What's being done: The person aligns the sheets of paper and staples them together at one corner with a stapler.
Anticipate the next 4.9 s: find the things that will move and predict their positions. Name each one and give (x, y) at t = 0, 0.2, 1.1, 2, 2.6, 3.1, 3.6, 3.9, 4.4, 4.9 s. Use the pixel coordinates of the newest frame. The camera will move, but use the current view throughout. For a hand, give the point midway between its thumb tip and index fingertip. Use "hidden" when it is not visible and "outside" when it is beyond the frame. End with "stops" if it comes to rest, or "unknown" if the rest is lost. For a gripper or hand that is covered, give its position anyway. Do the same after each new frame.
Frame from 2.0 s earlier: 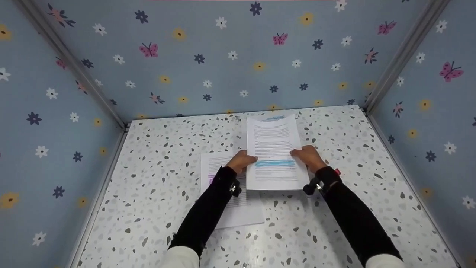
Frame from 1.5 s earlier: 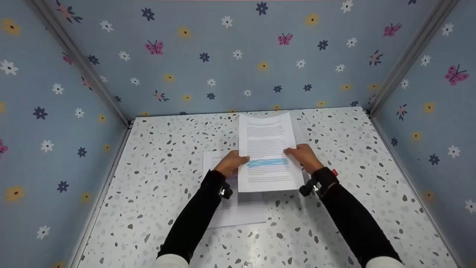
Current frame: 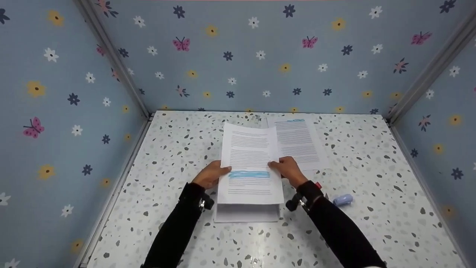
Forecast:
printed sheet with wide blue highlight across the middle: (250, 162) (248, 166) (245, 169) (244, 174) (244, 177) (245, 181) stops
left hand: (230, 162) (229, 165) (218, 167) (214, 175) (214, 177) (215, 180) stops
right hand: (265, 162) (264, 165) (264, 167) (264, 170) (265, 172) (266, 178) stops

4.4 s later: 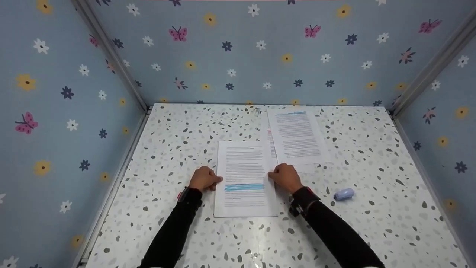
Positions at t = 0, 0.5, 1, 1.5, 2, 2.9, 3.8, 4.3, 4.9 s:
printed sheet with blue highlight on the top line: (296, 136) (296, 136) (296, 136) (296, 136) (296, 136) (297, 137) (307, 139) (310, 149) (308, 155)
left hand: (214, 178) (213, 178) (213, 178) (213, 178) (213, 177) (208, 155) (210, 149) (215, 147) (236, 143)
right hand: (267, 174) (267, 173) (267, 174) (267, 174) (268, 173) (286, 140) (306, 147) (308, 164) (310, 166)

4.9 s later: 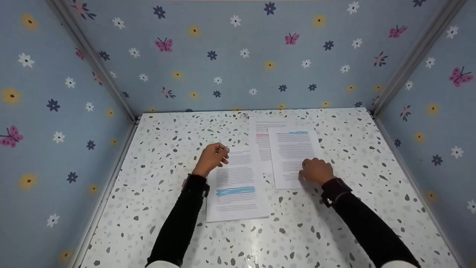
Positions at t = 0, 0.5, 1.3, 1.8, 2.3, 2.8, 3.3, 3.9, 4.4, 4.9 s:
printed sheet with blue highlight on the top line: (295, 156) (296, 157) (296, 157) (296, 157) (295, 157) (295, 157) (297, 152) (288, 150) (281, 151) (262, 154)
left hand: (224, 148) (254, 126) (264, 141) (267, 143) (276, 148) (274, 151) (274, 146) (266, 143) (258, 144) (239, 147)
right hand: (298, 167) (313, 137) (317, 147) (317, 147) (311, 146) (311, 149) (313, 145) (302, 145) (294, 144) (276, 147)

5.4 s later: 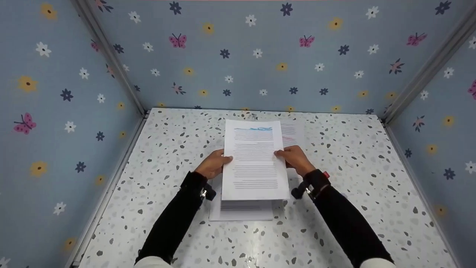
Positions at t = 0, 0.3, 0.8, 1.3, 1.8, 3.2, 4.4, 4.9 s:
printed sheet with blue highlight on the top line: (254, 159) (247, 164) (242, 167) (241, 171) (240, 177) (241, 182) stops
left hand: (230, 151) (223, 156) (217, 161) (213, 165) (210, 170) (209, 175) stops
right hand: (270, 151) (263, 157) (261, 160) (260, 164) (260, 170) (261, 174) stops

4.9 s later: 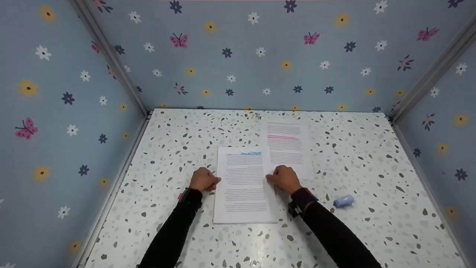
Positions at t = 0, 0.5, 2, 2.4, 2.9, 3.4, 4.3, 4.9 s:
printed sheet with pink highlight: (285, 147) (285, 147) (305, 145) (303, 153) (304, 156) stops
left hand: (213, 179) (212, 178) (217, 162) (230, 159) (267, 143) (273, 138) (273, 141) (285, 145)
right hand: (266, 175) (267, 173) (304, 156) (305, 162) (318, 149) (331, 149) (327, 153) (325, 150)

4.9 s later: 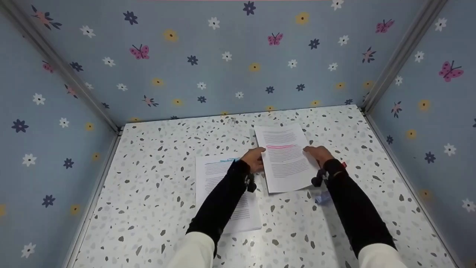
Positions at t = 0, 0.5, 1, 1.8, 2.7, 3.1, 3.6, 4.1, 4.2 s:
printed sheet with pink highlight: (284, 157) (283, 156) (283, 152) (270, 148) (236, 156) (228, 160) (221, 173) (220, 177) (219, 181)
left hand: (262, 147) (266, 154) (259, 149) (250, 145) (214, 155) (205, 160) (199, 173) (193, 176) (193, 179)
right hand: (302, 148) (290, 153) (296, 150) (281, 145) (244, 155) (237, 158) (231, 170) (233, 173) (235, 175)

